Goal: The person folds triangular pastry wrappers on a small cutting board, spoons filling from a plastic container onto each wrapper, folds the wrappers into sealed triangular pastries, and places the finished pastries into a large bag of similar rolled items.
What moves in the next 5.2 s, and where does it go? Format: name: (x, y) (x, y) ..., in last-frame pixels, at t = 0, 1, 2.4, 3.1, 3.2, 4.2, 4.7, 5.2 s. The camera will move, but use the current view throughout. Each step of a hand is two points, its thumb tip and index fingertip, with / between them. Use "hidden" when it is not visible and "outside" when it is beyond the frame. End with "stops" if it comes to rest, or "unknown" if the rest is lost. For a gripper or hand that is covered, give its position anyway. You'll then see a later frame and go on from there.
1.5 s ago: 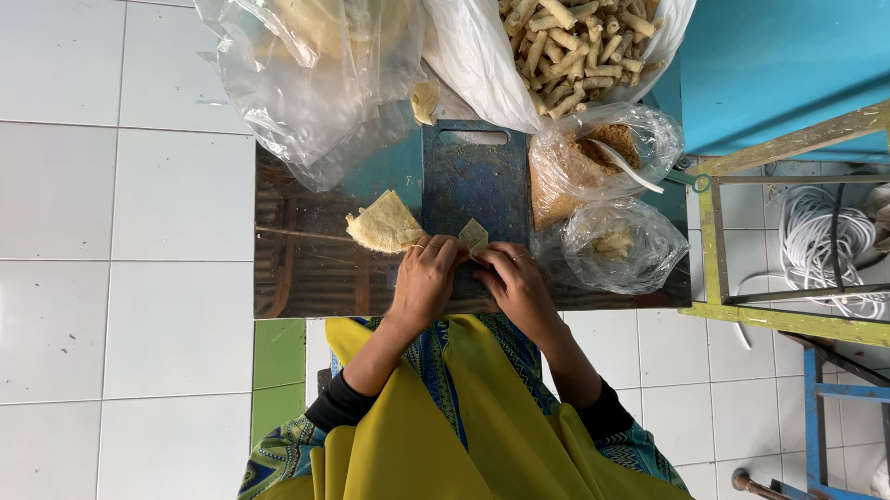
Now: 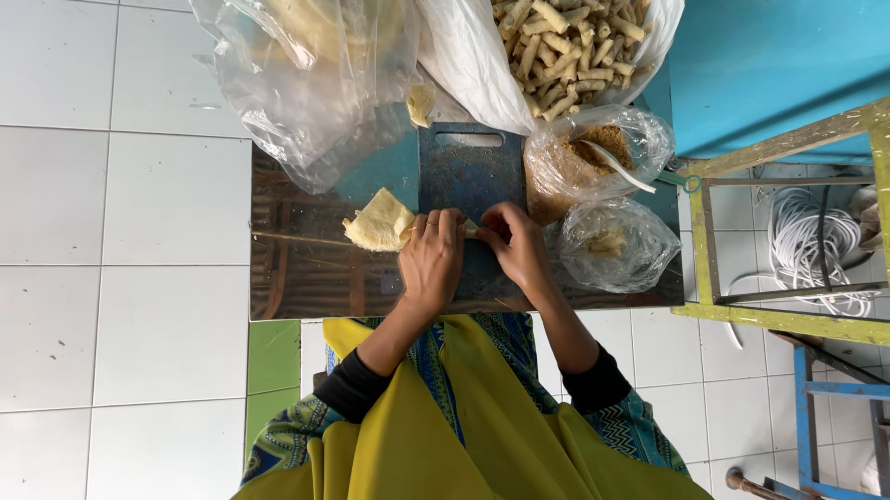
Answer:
pastry wrapper rolled into a stick: (470, 231) (472, 222) (562, 48) stops
triangular pastry wrapper: hidden hidden (385, 217) (502, 179) (487, 199) (455, 248) (461, 260) (475, 253)
torn pastry wrapper scrap: (420, 104) (420, 104) (420, 104) (420, 104) (420, 104) (429, 178) (462, 226) (460, 226)
left hand: (460, 228)/(455, 225) (417, 236)/(446, 191) (375, 230)/(353, 219) (379, 235)/(358, 223) (384, 232)/(367, 220) (431, 174)/(420, 174) (455, 211)/(449, 212) (456, 219)/(444, 222)
right hand: (480, 233)/(486, 221) (492, 233)/(486, 202) (404, 225)/(398, 220) (506, 200)/(508, 191) (490, 232)/(492, 214) (474, 238)/(486, 226) (485, 265)/(479, 247) (488, 287)/(487, 282)

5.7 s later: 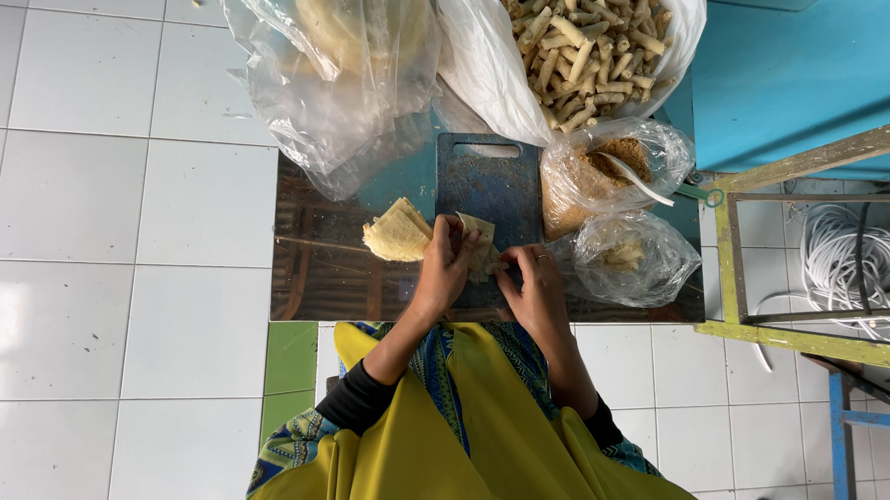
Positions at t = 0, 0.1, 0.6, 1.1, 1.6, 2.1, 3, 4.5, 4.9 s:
triangular pastry wrapper: (488, 261) (488, 263) (489, 258) (491, 265) (497, 258) (478, 248) (486, 239) stops
torn pastry wrapper scrap: (477, 237) (478, 237) (478, 236) (481, 237) (479, 238) (437, 238) (482, 263) (408, 192) (408, 192)
left hand: (475, 233)/(463, 233) (476, 234)/(464, 234) (477, 234)/(465, 232) (481, 239)/(466, 237) (482, 241)/(467, 237) (438, 253)/(430, 251) (475, 269)/(475, 264) (474, 254)/(467, 240) (471, 256)/(452, 244)
right hand: (497, 272)/(507, 258) (500, 274)/(504, 266) (499, 262)/(498, 254) (498, 277)/(493, 264) (514, 268)/(508, 248) (497, 241)/(511, 220) (501, 270)/(501, 259) (504, 250)/(511, 236) (515, 250)/(523, 241)

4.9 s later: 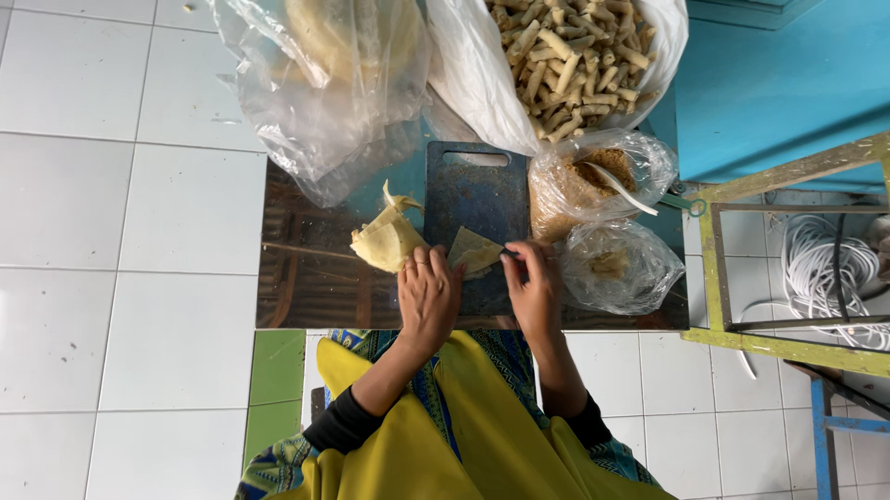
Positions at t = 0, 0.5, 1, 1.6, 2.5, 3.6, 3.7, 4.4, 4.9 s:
left hand: (461, 263)/(441, 252) (461, 266)/(445, 266) (466, 268)/(449, 270) (473, 238)/(465, 224) (474, 260)/(478, 251) (470, 257)/(465, 242) (471, 258)/(465, 244) (456, 256)/(453, 242) (457, 260)/(450, 235)
right hand: (504, 258)/(512, 249) (614, 296)/(610, 261) (611, 294)/(610, 282) (542, 288)/(536, 265) (526, 245)/(508, 237) (512, 261)/(478, 235) (520, 261)/(484, 237) (497, 262)/(469, 234) (640, 210)/(647, 192)

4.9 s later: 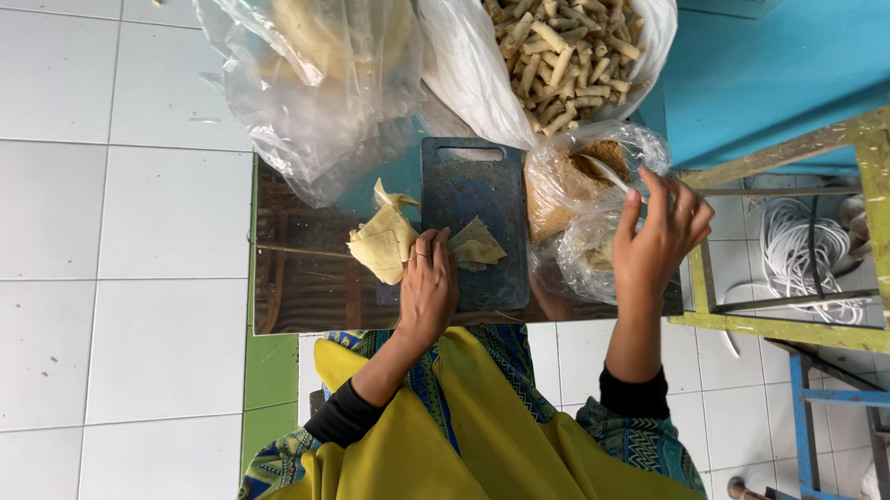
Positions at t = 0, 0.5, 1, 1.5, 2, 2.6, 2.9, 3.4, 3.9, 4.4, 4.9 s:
white plastic spoon: (615, 178) (612, 173) (600, 195) (503, 251) (505, 248) (506, 253) (632, 188) (612, 180) stops
left hand: (454, 255)/(446, 231) (464, 252)/(456, 246) (465, 257)/(453, 233) (457, 252)/(450, 229) (461, 248)/(450, 228) (457, 248)/(452, 228) (458, 251)/(451, 229) (464, 260)/(455, 227) (458, 268)/(463, 240) stops
right hand: (633, 200)/(639, 181) (627, 187)/(625, 179) (622, 216)/(623, 206) (523, 262)/(519, 252) (526, 260)/(523, 248) (525, 261)/(524, 254) (648, 221)/(653, 208) (524, 245)/(531, 235) (490, 254)/(503, 238) (483, 272)/(484, 247) (481, 246)/(484, 237)

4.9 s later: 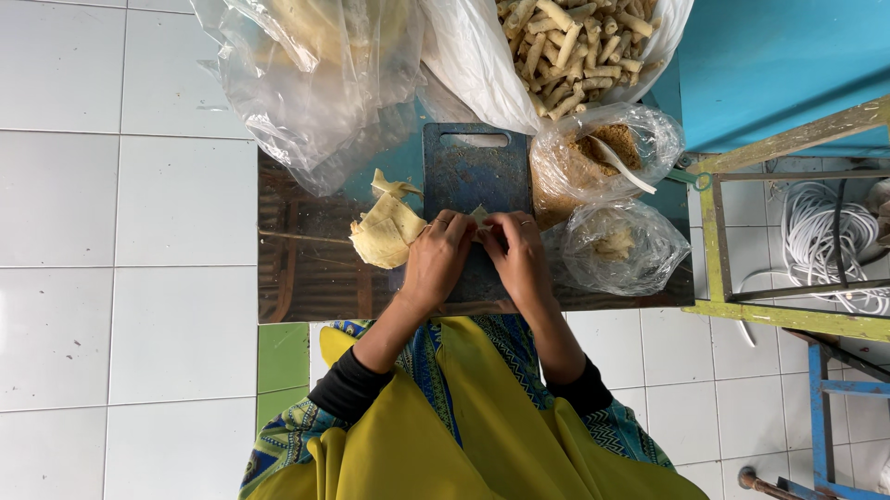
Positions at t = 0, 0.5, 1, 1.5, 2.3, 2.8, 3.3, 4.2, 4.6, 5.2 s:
triangular pastry wrapper: (480, 224) (481, 225) (480, 220) (479, 213) (513, 169) (542, 132) hidden hidden hidden hidden
triangular pastry wrapper: hidden hidden hidden hidden hidden hidden (380, 225) (486, 252) (487, 252) (478, 251)
left hand: (467, 233)/(469, 227) (470, 242)/(471, 236) (469, 226)/(467, 222) (469, 213)/(465, 208) (485, 205)/(482, 173) (361, 240)/(335, 227) (368, 245)/(340, 226) (470, 247)/(468, 233) (471, 248)/(469, 232) (463, 251)/(457, 228)
right hand: (487, 235)/(489, 225) (489, 245)/(487, 235) (491, 233)/(489, 223) (485, 212)/(490, 207) (497, 234)/(494, 205) (547, 153)/(571, 144) (394, 254)/(380, 230) (612, 271)/(605, 239) (612, 276)/(599, 246) (508, 259)/(491, 242)

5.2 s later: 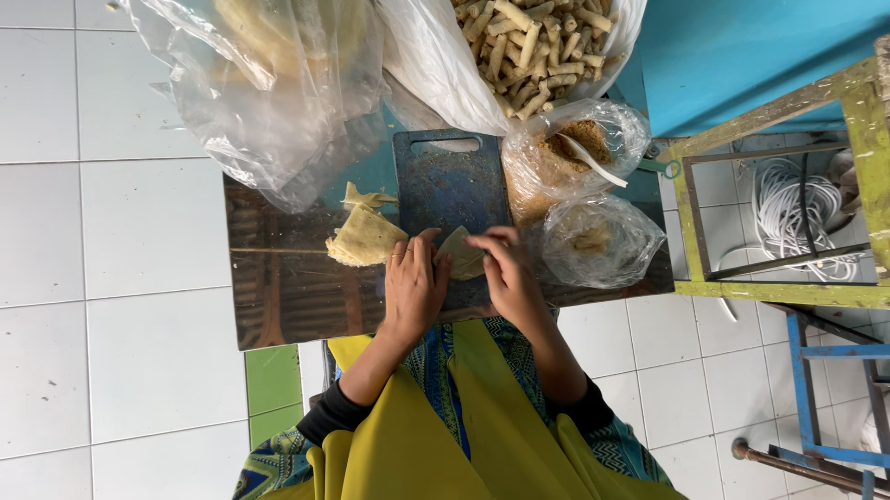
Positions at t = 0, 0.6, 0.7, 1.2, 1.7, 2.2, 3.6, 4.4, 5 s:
right hand: (491, 259)/(472, 244) (506, 243)/(477, 226) (499, 249)/(471, 228) (489, 263)/(472, 228) (544, 248)/(520, 245) (602, 265)/(583, 236) (511, 261)/(488, 244) (504, 267)/(486, 258) (592, 163)/(596, 154)

